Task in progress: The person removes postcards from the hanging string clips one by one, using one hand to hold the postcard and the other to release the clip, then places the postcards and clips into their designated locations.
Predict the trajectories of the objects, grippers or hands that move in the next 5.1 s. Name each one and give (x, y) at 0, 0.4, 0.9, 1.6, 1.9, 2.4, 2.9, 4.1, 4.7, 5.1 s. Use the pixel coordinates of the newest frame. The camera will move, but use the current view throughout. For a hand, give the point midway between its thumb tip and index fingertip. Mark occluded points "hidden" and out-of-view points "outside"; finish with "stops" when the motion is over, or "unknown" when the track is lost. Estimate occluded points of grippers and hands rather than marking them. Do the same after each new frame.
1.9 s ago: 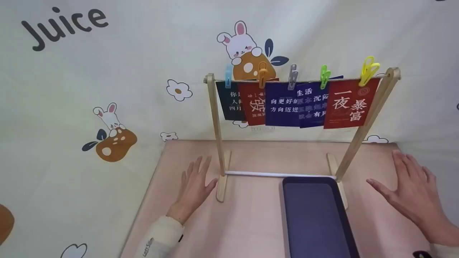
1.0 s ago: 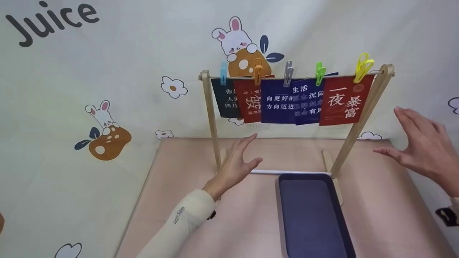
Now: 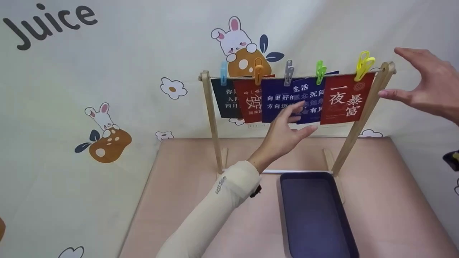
red postcard with 一夜暴富 text: (346, 99) (346, 99) (346, 97) (348, 101) (348, 102) (344, 112) (338, 131) (292, 177) (269, 194) (257, 196)
yellow clip: (364, 65) (364, 65) (363, 65) (363, 67) (366, 68) (374, 60) (363, 83) (322, 137) (312, 164) (305, 178)
left hand: (308, 117) (318, 110) (325, 108) (328, 109) (329, 109) (326, 121) (320, 138) (276, 181) (255, 198) (245, 200)
right hand: (383, 72) (370, 65) (362, 59) (364, 60) (367, 59) (377, 52) (368, 79) (327, 139) (316, 167) (308, 181)

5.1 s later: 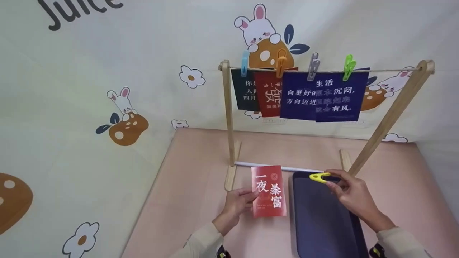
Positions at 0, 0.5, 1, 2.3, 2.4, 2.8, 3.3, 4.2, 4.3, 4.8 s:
red postcard with 一夜暴富 text: (268, 191) (269, 197) (265, 200) (264, 199) (264, 199) (264, 203) stops
yellow clip: (320, 177) (315, 183) (317, 189) stops
left hand: (255, 194) (256, 199) (252, 200) (250, 197) (249, 198) (254, 203) (264, 212) (288, 180) (289, 170) (300, 133)
right hand: (323, 180) (319, 185) (319, 191) (321, 193) (320, 193) (319, 195) (327, 193) (353, 158) (355, 151) (361, 102)

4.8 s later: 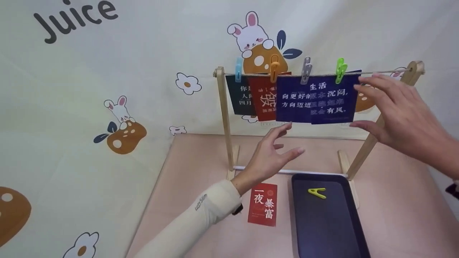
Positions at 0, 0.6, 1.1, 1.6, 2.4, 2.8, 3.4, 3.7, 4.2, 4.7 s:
blue postcard with 生活 text: (334, 98) (334, 98) (334, 98) (334, 105) (335, 117) (318, 130) (299, 156) (293, 175) (281, 192) (275, 203)
green clip: (341, 70) (341, 70) (340, 69) (340, 71) (356, 57) (369, 57) (353, 92) (339, 121) (325, 156) (321, 184)
left hand: (296, 136) (304, 112) (307, 108) (316, 116) (313, 127) (297, 138) (280, 163) (276, 181) (265, 198) (262, 207)
right hand: (353, 104) (345, 61) (337, 63) (335, 68) (351, 56) (366, 51) (356, 94) (340, 122) (326, 155) (322, 185)

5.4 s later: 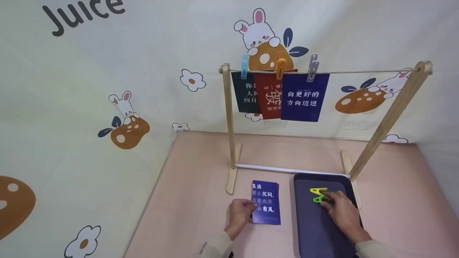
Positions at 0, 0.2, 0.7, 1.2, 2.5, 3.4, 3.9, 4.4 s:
left hand: (253, 207) (252, 205) (250, 203) (252, 205) (268, 157) (280, 114) (282, 107) (289, 115)
right hand: (319, 202) (321, 202) (322, 203) (325, 200) (333, 141) (315, 75) (308, 63) (305, 64)

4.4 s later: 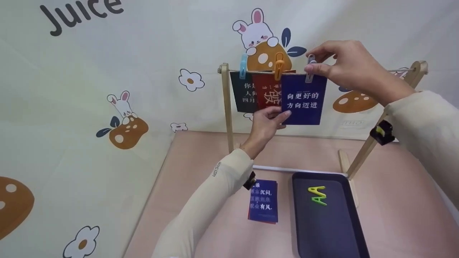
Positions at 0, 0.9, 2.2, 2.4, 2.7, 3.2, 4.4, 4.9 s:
blue postcard with 向更好的方向迈进 text: (303, 100) (307, 106) (291, 140) (295, 148) (294, 157) (288, 168) (267, 195) (262, 200)
gray clip: (311, 68) (315, 68) (323, 100) (320, 108) (319, 123) (315, 145) (319, 203) (318, 206)
left hand: (287, 114) (290, 120) (275, 152) (279, 160) (279, 169) (275, 180) (257, 204) (250, 208)
right hand: (303, 63) (311, 63) (325, 98) (324, 108) (322, 122) (317, 145) (321, 205) (320, 209)

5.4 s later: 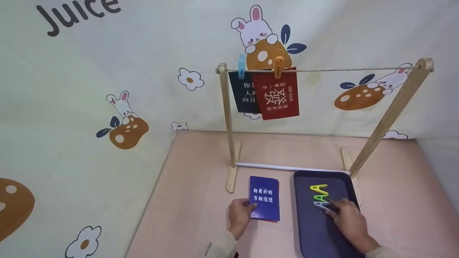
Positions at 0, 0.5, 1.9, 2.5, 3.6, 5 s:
left hand: (252, 205) (251, 205) (250, 204) (252, 192) (255, 158) (263, 107)
right hand: (326, 209) (326, 210) (323, 208) (321, 196) (303, 152) (269, 58)

